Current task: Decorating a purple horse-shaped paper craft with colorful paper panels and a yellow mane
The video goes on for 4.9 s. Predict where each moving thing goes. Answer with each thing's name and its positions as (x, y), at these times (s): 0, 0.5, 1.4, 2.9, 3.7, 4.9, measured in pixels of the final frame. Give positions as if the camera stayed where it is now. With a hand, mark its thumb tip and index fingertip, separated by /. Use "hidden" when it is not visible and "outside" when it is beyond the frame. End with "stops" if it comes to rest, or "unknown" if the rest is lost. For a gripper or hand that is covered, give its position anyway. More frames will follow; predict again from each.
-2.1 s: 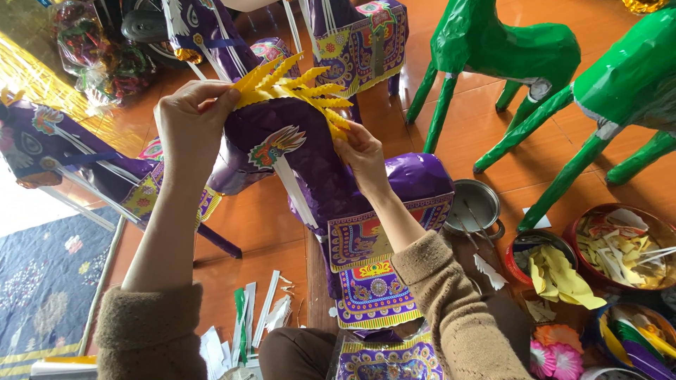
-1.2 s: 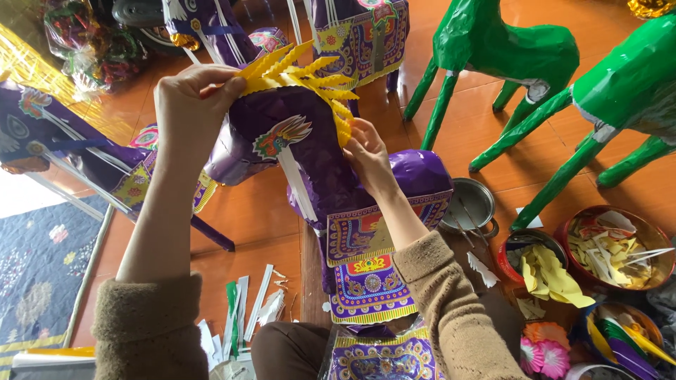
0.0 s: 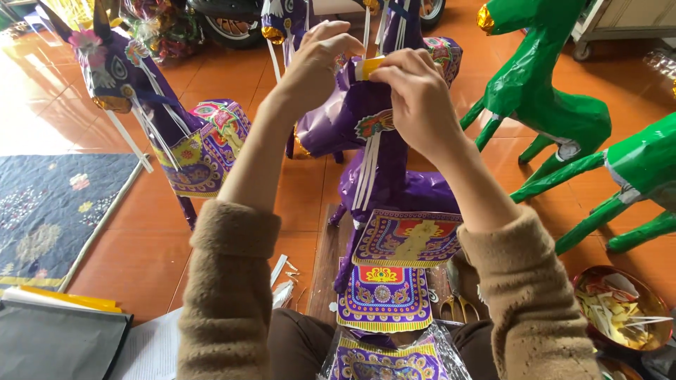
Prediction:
purple paper horse: (382, 179) (382, 179) (378, 173) (377, 174) (396, 199) (381, 201)
yellow paper mane: (370, 69) hidden hidden (379, 105) stops
left hand: (317, 74)/(362, 54) (333, 70)/(354, 66) (291, 107)/(288, 89) (328, 298)/(324, 301) (347, 278)/(340, 277) (310, 300)/(310, 299)
right hand: (393, 77)/(373, 74) (381, 79)/(356, 78) (367, 116)/(342, 112) (354, 236)/(357, 230) (403, 225)/(411, 206) (460, 277)/(451, 276)

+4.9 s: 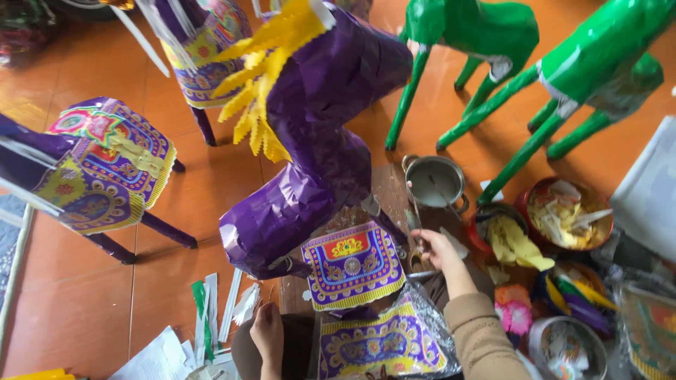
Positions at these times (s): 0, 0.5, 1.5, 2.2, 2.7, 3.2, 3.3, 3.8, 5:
glue brush: (414, 227) (417, 170) (371, 158) (447, 193) (430, 201) (412, 221) (386, 237) (277, 275) (373, 230)
left hand: (274, 306)/(275, 304) (309, 280)/(290, 267) (307, 270)/(299, 270) (283, 292)/(265, 283) (260, 315)/(251, 311) (284, 294)/(267, 284) (301, 283)/(277, 269) (304, 277)/(297, 272) (302, 272)/(297, 271)
right hand: (420, 231)/(412, 233) (416, 214)/(410, 209) (379, 203)/(383, 201) (442, 204)/(443, 200) (443, 218)/(442, 216) (419, 248)/(408, 246) (403, 262)/(396, 258) (296, 290)/(294, 286) (378, 257)/(374, 262)

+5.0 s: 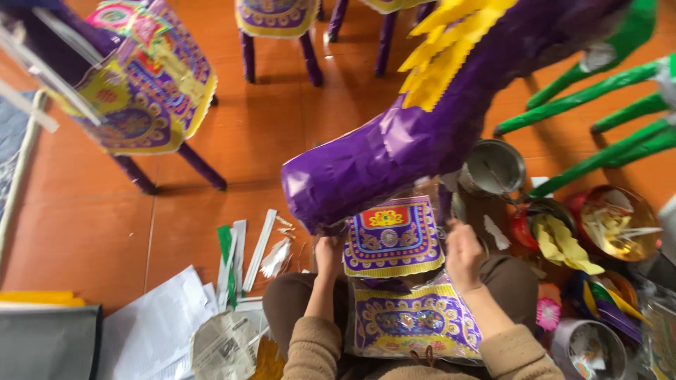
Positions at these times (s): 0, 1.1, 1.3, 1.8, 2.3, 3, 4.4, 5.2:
purple paper horse: (428, 127) (411, 145) stops
glue brush: (449, 206) (500, 190) (497, 192) (486, 226) hidden hidden hidden (494, 192)
left hand: (347, 234)/(340, 233) (369, 268)/(365, 264) (382, 273)/(376, 263) (382, 294)/(371, 271) (373, 294)/(373, 273) (373, 295)/(375, 275) (370, 294)/(374, 274) (387, 290)/(385, 274)
right hand: (452, 235)/(444, 238) (506, 195)/(507, 196) (515, 207)/(508, 205) (513, 250)/(502, 245) (413, 253)/(415, 256) (436, 286)/(423, 272) (444, 262)/(442, 253) (561, 247)/(552, 230)

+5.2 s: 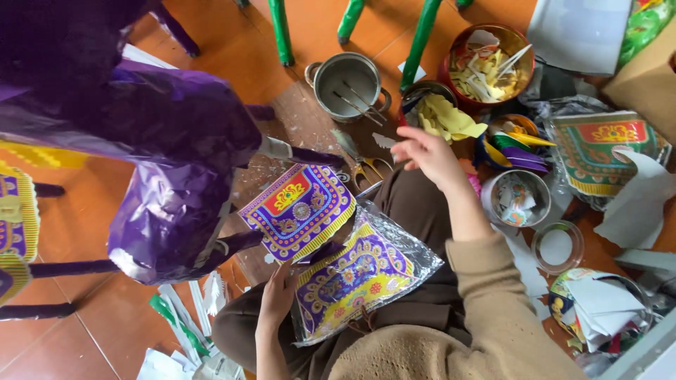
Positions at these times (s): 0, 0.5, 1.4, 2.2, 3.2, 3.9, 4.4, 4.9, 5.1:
pale yellow paper cutout: hidden hidden hidden (282, 248) (305, 212) (309, 211) (301, 209) (300, 214) (292, 213)
left hand: (296, 274)/(292, 257) (378, 218)/(371, 204) (355, 237)/(357, 214) (285, 243)/(287, 242) (300, 209)/(297, 204) (313, 207)/(300, 191) (312, 247)/(312, 225) (333, 269)/(330, 259) (319, 262)/(319, 256)
right hand: (405, 146)/(396, 131) (388, 202)/(377, 177) (465, 112)/(473, 110) (305, 260)/(319, 232) (303, 222)/(309, 205) (312, 231)/(301, 227) (329, 236)/(323, 239) (324, 227)/(327, 230) (312, 218)/(314, 221)

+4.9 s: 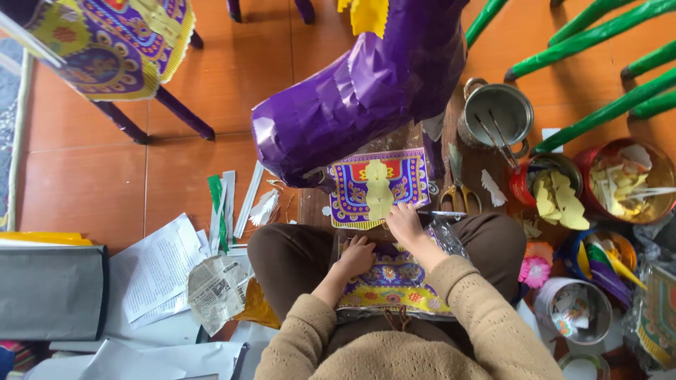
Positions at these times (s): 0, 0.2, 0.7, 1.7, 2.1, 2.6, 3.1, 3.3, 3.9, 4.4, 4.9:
purple paper horse: (386, 84) (386, 84) (386, 84) (386, 84) (386, 84) (386, 84) (386, 84) (386, 84) (402, 69) (400, 72) (392, 71)
purple patterned saddle panel: (379, 188) (379, 182) (377, 211) (351, 201) (356, 171) (357, 165) (357, 160) (367, 155) (369, 151) (369, 151) (352, 163)
pale yellow paper cutout: (378, 190) (378, 183) (377, 216) (361, 199) (364, 171) (365, 165) (362, 162) (366, 161) (368, 162) (368, 162) (356, 168)
left hand: (376, 253)/(375, 244) (373, 239)/(372, 235) (319, 194)/(341, 203) (277, 185)/(279, 183) (279, 175)/(277, 176) (283, 171)/(278, 174) (280, 171)/(269, 170) (328, 134)/(312, 109) (357, 99)/(330, 76) (352, 98)/(329, 77) (291, 179)/(253, 113)
right hand: (391, 214)/(392, 219) (391, 200)/(391, 204) (389, 233)/(394, 237) (411, 161)/(409, 155) (410, 126)/(415, 129) (413, 113)/(430, 118) (415, 112)/(429, 116) (415, 112)/(429, 115) (405, 115)/(472, 29) (416, 105)/(477, 21) (346, 163)/(333, 159)

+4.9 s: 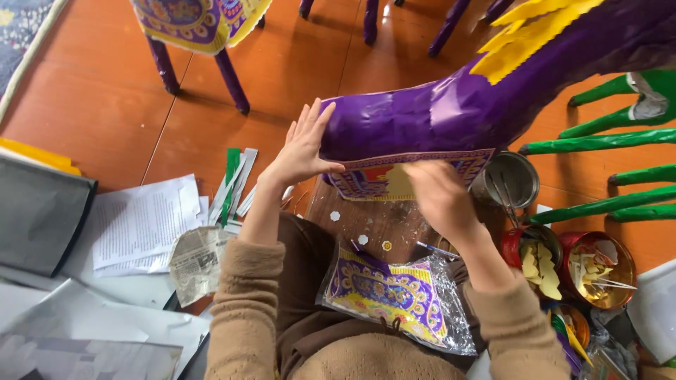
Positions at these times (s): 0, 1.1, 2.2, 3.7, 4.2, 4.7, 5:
purple paper horse: (465, 111) (445, 121) (445, 121) (445, 121) (445, 121) (477, 123) (512, 140)
purple patterned saddle panel: (399, 177) (414, 173) stops
glue brush: hidden hidden (506, 200) (532, 195) (506, 195) hidden hidden
pale yellow paper cutout: (398, 183) (414, 178) (414, 178) (414, 178) (414, 178) (414, 178) hidden
folded white and purple paper strip: hidden hidden (240, 188) (398, 217) (286, 200) (294, 203) (343, 161)
green paper strip: (230, 184) (229, 168) (232, 186) stops
left hand: (347, 173)/(337, 103) (244, 168)/(243, 172) (235, 173)/(238, 166) (394, 215)/(397, 192) (276, 196)/(266, 180) (287, 192)/(283, 176) (345, 172)/(339, 152)
right hand: (410, 175)/(406, 167) (392, 245)/(387, 234) (503, 223)/(504, 219) (526, 236)/(511, 246) (389, 227)/(393, 214) (338, 207)/(338, 204) (361, 230)/(365, 217)

